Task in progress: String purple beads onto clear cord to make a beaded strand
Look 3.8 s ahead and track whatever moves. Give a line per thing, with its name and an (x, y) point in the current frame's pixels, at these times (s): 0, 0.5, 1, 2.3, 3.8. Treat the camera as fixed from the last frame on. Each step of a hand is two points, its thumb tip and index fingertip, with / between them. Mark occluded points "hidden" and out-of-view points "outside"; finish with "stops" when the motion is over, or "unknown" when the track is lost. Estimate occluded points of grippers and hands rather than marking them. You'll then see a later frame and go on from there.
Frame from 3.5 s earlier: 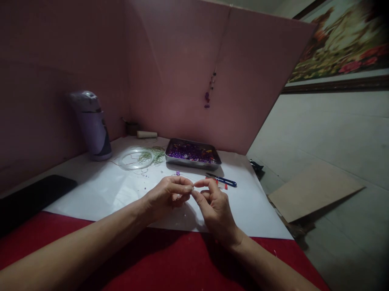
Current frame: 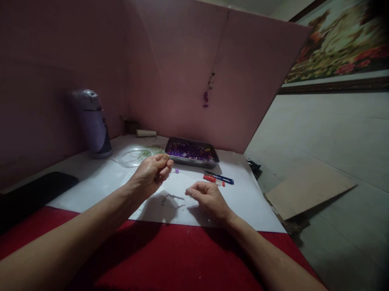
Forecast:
clear beading cord: (173, 196) (173, 196) (173, 196) (174, 195) (197, 184)
left hand: (173, 161)/(165, 162) (171, 160)/(162, 162) (167, 159)/(159, 159) (186, 165)/(176, 171) (200, 192)/(194, 194)
right hand: (188, 190)/(188, 196) (195, 178)/(193, 188) (199, 185)/(203, 197) (185, 194)/(184, 191) (205, 173)/(203, 174)

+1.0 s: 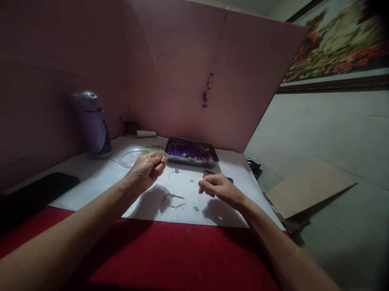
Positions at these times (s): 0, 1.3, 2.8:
clear beading cord: (173, 195) (174, 194) (197, 183)
left hand: (166, 159)/(159, 159) (185, 164)/(176, 171) (200, 190)/(194, 193)
right hand: (199, 183)/(202, 195) (185, 193)/(184, 190) (204, 172)/(203, 173)

